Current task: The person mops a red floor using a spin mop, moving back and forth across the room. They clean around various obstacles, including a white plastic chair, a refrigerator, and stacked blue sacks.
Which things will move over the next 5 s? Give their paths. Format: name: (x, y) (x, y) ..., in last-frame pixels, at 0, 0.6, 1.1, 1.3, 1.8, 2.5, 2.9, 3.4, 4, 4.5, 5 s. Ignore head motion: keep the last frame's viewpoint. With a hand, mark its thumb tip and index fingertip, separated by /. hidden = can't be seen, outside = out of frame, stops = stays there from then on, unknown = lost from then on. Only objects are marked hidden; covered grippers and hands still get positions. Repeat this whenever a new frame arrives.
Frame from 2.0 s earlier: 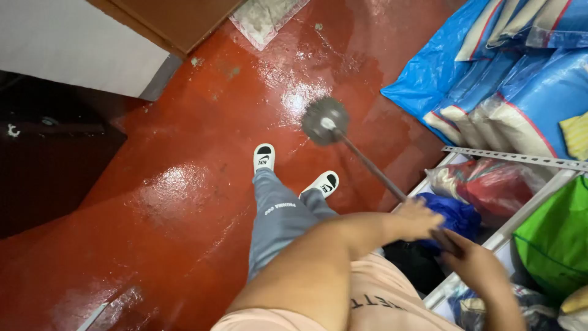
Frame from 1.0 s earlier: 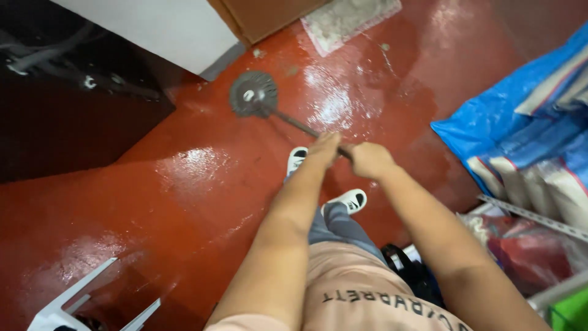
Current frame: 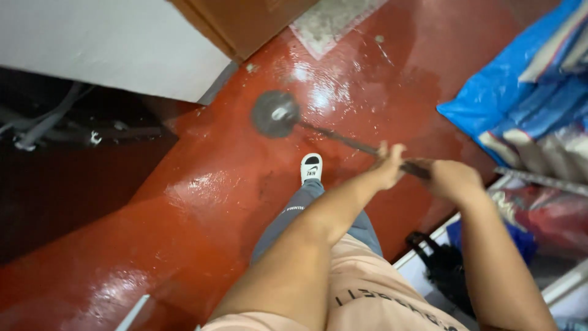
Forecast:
gray spin mop: (277, 115) (415, 134) (406, 191) (416, 186) (445, 98) outside (456, 92) (414, 239) (436, 227) (495, 122) (544, 61)
left hand: (405, 169)/(405, 148) (434, 262)/(436, 257) (425, 327)/(427, 323) (416, 325)/(418, 320) (422, 220)/(426, 219) (435, 129)/(450, 122) (379, 257)/(401, 239) (324, 311)/(339, 320) (348, 318)/(349, 314) (414, 223)/(433, 224) (428, 170)/(451, 165)
right hand: (418, 175)/(409, 162) (432, 293)/(439, 271) unknown

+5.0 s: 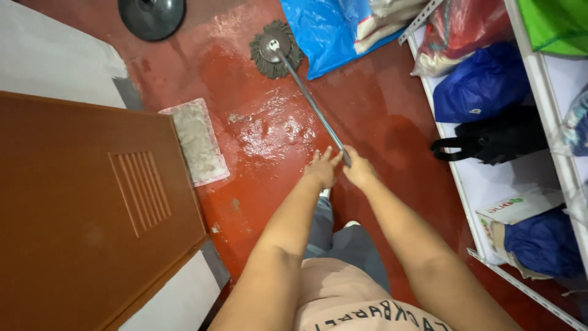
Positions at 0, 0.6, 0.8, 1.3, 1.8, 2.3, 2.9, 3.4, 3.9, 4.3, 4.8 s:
gray spin mop: (277, 51) (331, 135) (359, 176) (377, 216) (402, 157) (402, 151) (357, 211) (258, 130) (137, 78) (91, 80) (169, 108)
left hand: (334, 181)/(341, 153) (365, 287)/(387, 277) outside/(392, 330) (366, 313)/(382, 314) (353, 278)/(363, 270) (395, 286)/(420, 274) outside (353, 212)/(352, 206) (239, 118)/(244, 116) (179, 119)/(189, 118) (296, 188)/(296, 185)
right hand: (345, 166)/(345, 147) (384, 301)/(390, 279) outside outside (397, 297)/(409, 282) (404, 300)/(417, 281) outside (348, 241)/(346, 216) (226, 137)/(220, 120) (194, 142)/(185, 125) (281, 213)/(282, 190)

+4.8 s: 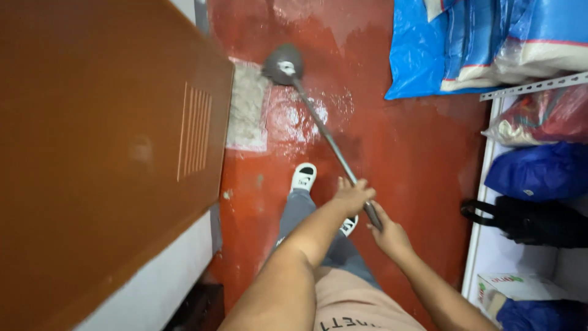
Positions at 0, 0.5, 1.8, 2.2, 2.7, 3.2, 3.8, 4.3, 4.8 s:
gray spin mop: (286, 67) (347, 180) (295, 168) (329, 208) (278, 215) (222, 209) (288, 129) (274, 38) outside
left hand: (371, 200)/(368, 197) (435, 291)/(442, 286) (374, 248)/(384, 226) (441, 285)/(442, 284) (374, 223)/(379, 219) (320, 214)/(311, 197) (425, 175)/(422, 172) (399, 65)/(397, 70) (339, 35)/outside
right hand: (369, 225)/(374, 201) outside/(450, 313) (407, 280)/(400, 251) outside/(482, 318) (429, 261)/(404, 241) (346, 236)/(328, 222) (466, 205)/(455, 177) (436, 84)/(425, 74) outside

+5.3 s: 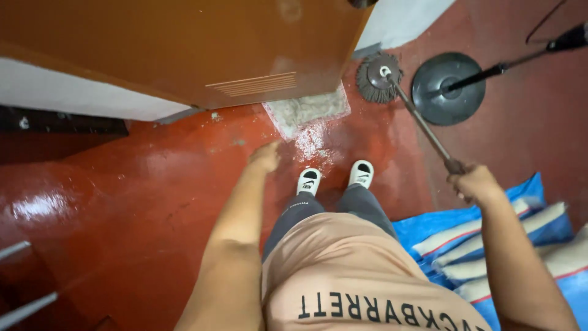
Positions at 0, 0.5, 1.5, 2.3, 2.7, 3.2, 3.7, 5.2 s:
gray spin mop: (380, 76) (394, 74) (381, 95) (246, 139) (204, 141) (266, 108) (337, 108) (290, 108)
left hand: (280, 156)/(284, 139) (272, 190)/(262, 184) (483, 157)/(471, 148) (349, 146)/(345, 140) (294, 135)/(283, 136) (382, 112)/(376, 115) (494, 128)/(481, 123) (440, 136)/(424, 130)
right hand: (452, 179)/(448, 162) (501, 168)/(488, 153) (520, 207)/(503, 178) (386, 153)/(374, 142) (321, 143)/(296, 136) (432, 128)/(405, 117) (549, 132)/(511, 111) (466, 148)/(448, 128)

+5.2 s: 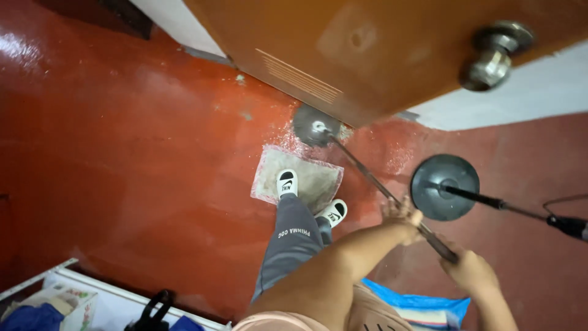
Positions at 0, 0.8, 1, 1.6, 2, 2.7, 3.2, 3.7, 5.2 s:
gray spin mop: (318, 127) (338, 155) (295, 147) (149, 194) (134, 203) (215, 126) (171, 131) (109, 122) (200, 184)
left hand: (428, 236)/(416, 222) (425, 260)/(424, 252) (384, 212)/(382, 211) (262, 201)/(260, 195) (240, 188)/(235, 183) (317, 199)/(320, 195) (287, 170)/(290, 171) (237, 154)/(227, 138) (240, 295)/(227, 277)
right hand: (443, 263)/(439, 236) (463, 300)/(449, 272) (419, 258)/(405, 231) (253, 229)/(242, 217) (252, 209)/(245, 196) (321, 227)/(317, 200) (293, 191)/(281, 171) (227, 154)/(220, 140) (304, 217)/(300, 197)

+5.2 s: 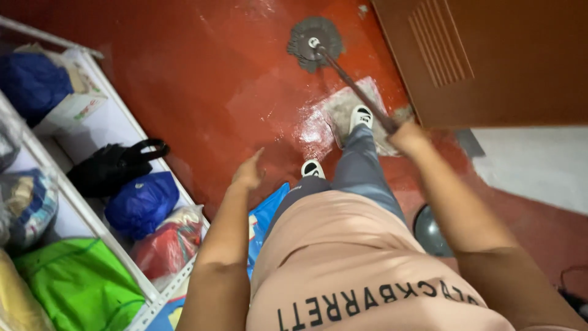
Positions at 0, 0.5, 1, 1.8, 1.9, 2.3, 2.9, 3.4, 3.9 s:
gray spin mop: (315, 44) (323, 42) (331, 31) (347, 17) (344, 15) (337, 15) (341, 12) (366, 39) (423, 80)
left hand: (265, 170)/(263, 149) (312, 160)/(318, 141) (337, 146)/(338, 132) (406, 127)/(409, 97) (399, 122)/(404, 105) (385, 109)/(390, 104) (371, 125)/(378, 114) (406, 170)/(406, 151) (427, 179)/(433, 174)
right hand: (381, 141)/(385, 124) (365, 161)/(372, 143) (394, 136)/(396, 116) (407, 115)/(406, 107) (407, 115)/(408, 114) (396, 109)/(395, 114) (381, 128)/(384, 126) (415, 173)/(419, 162) (449, 195)/(447, 187)

